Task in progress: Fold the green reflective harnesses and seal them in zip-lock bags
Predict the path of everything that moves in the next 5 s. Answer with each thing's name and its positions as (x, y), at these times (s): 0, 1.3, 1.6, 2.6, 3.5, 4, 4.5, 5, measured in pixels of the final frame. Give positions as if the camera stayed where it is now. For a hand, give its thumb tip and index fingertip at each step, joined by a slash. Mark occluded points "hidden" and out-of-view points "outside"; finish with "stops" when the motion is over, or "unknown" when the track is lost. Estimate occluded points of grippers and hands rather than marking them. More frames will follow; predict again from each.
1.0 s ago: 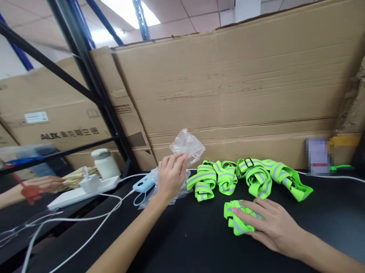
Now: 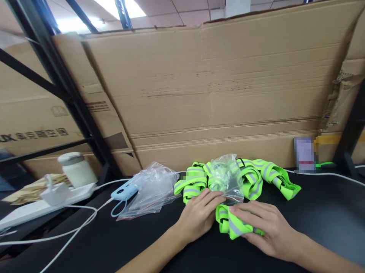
green reflective harness: (234, 221) (236, 221) (236, 220) (237, 220) (236, 229) (235, 233) (234, 229) (234, 225)
clear zip-lock bag: (225, 177) (224, 179) (225, 178) (227, 177) (230, 181) (230, 179) (230, 177) (232, 177)
left hand: (212, 204)/(226, 200) (216, 206)/(224, 203) (216, 205)/(223, 205) (214, 203)/(225, 200) (215, 203)/(227, 196) (219, 219)/(230, 196) (234, 252)/(232, 194) (232, 262)/(231, 192)
right hand: (245, 230)/(231, 212) (248, 226)/(233, 210) (248, 225)/(234, 210) (249, 223)/(234, 209) (247, 230)/(230, 220) (246, 238)/(225, 236) (249, 248)/(225, 228) (242, 245)/(228, 228)

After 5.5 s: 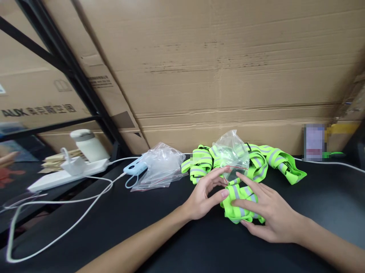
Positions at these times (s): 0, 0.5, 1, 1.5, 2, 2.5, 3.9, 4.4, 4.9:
green reflective harness: (240, 203) (238, 209) (244, 192) (248, 185) (248, 186) (247, 187) (253, 197) (252, 194) (246, 191)
clear zip-lock bag: (231, 153) (229, 162) (225, 159) (224, 158) (221, 157) (221, 160) (233, 159) (230, 164) (227, 167)
left hand: (227, 193)/(231, 169) (219, 174)/(224, 170) (220, 183)/(234, 173) (223, 181)/(225, 172) (228, 187)/(233, 185) (237, 197)/(244, 197) (238, 192)/(244, 193) (246, 198)/(244, 186) (241, 199)/(248, 194)
right hand: (246, 219)/(233, 205) (249, 222)/(235, 214) (248, 202)/(237, 193) (248, 192)/(242, 183) (250, 194)/(240, 185) (248, 192)/(244, 179) (251, 181)/(249, 179) (248, 194)/(253, 185) (249, 195)/(254, 198)

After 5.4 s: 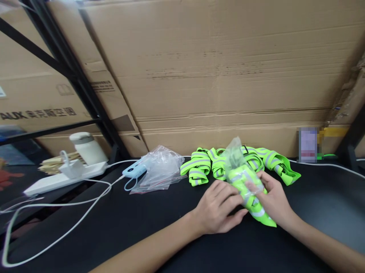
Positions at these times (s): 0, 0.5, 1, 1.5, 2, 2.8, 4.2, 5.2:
green reflective harness: (252, 194) (253, 194) (251, 194) (241, 186) (234, 178) (231, 174) (241, 225) (243, 216)
clear zip-lock bag: (240, 167) (246, 169) (240, 169) (235, 172) (228, 171) (230, 177) (241, 223) (244, 216)
left hand: (246, 208)/(245, 199) (247, 203)/(239, 182) (254, 220)/(251, 183) (240, 203)/(241, 177) (237, 197)/(237, 178) (225, 186)/(230, 190) (230, 177)/(227, 190) (227, 177)/(223, 183)
right hand: (247, 184)/(249, 183) (257, 174)/(250, 170) unknown

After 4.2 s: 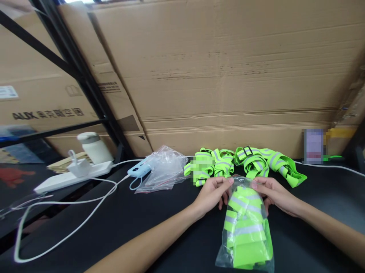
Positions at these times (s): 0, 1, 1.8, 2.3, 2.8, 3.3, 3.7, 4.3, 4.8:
green reflective harness: (247, 226) (249, 217) (249, 226) (249, 227) (255, 231) (257, 233) (256, 232) (257, 234) (256, 236)
clear zip-lock bag: (246, 224) (250, 217) (249, 224) (249, 225) (255, 228) (256, 230) (256, 229) (255, 230) (255, 232)
left hand: (235, 177)/(231, 190) (232, 177)/(227, 184) (237, 182)/(234, 191) (237, 183)/(232, 191) (240, 188)/(234, 196) (242, 189)/(237, 199) (241, 190)/(234, 198) (243, 194)/(236, 199) (245, 196)/(239, 201)
right hand: (251, 184)/(248, 189) (255, 176)/(248, 180) (251, 183)/(244, 184) (251, 186)/(244, 186) (252, 183)/(242, 188) (250, 188)/(244, 190) (250, 183)/(243, 189) (250, 184)/(244, 189) (249, 188)/(246, 192)

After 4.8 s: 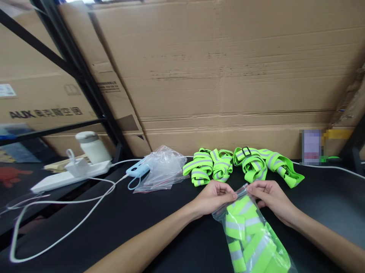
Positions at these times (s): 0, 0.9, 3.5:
green reflective harness: (253, 236) (249, 239) (329, 184)
clear zip-lock bag: (252, 232) (248, 235) (333, 186)
left hand: (243, 196)/(236, 201) (248, 202)/(238, 205) outside
right hand: (246, 188)/(244, 193) (241, 199)/(239, 199) unknown

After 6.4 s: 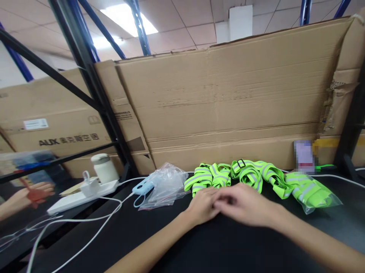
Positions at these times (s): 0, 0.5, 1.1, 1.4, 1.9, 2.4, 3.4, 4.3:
green reflective harness with black buckles: (271, 174) (268, 171) (270, 166) (275, 159) (240, 203) (242, 216) (234, 200) (230, 206)
left hand: (227, 201)/(221, 203) (218, 195)/(215, 199) (219, 195)/(217, 199) (219, 196)/(217, 199) (233, 211)/(229, 183) (243, 235)/(247, 209) (234, 166)/(233, 164) (229, 163)/(225, 162)
right hand: (219, 212)/(216, 212) (269, 170)/(268, 166) (276, 165)/(273, 156) (286, 157)/(287, 150) (245, 192)/(240, 183) (241, 204)/(237, 190) (241, 223)/(236, 198) (233, 244)/(221, 215)

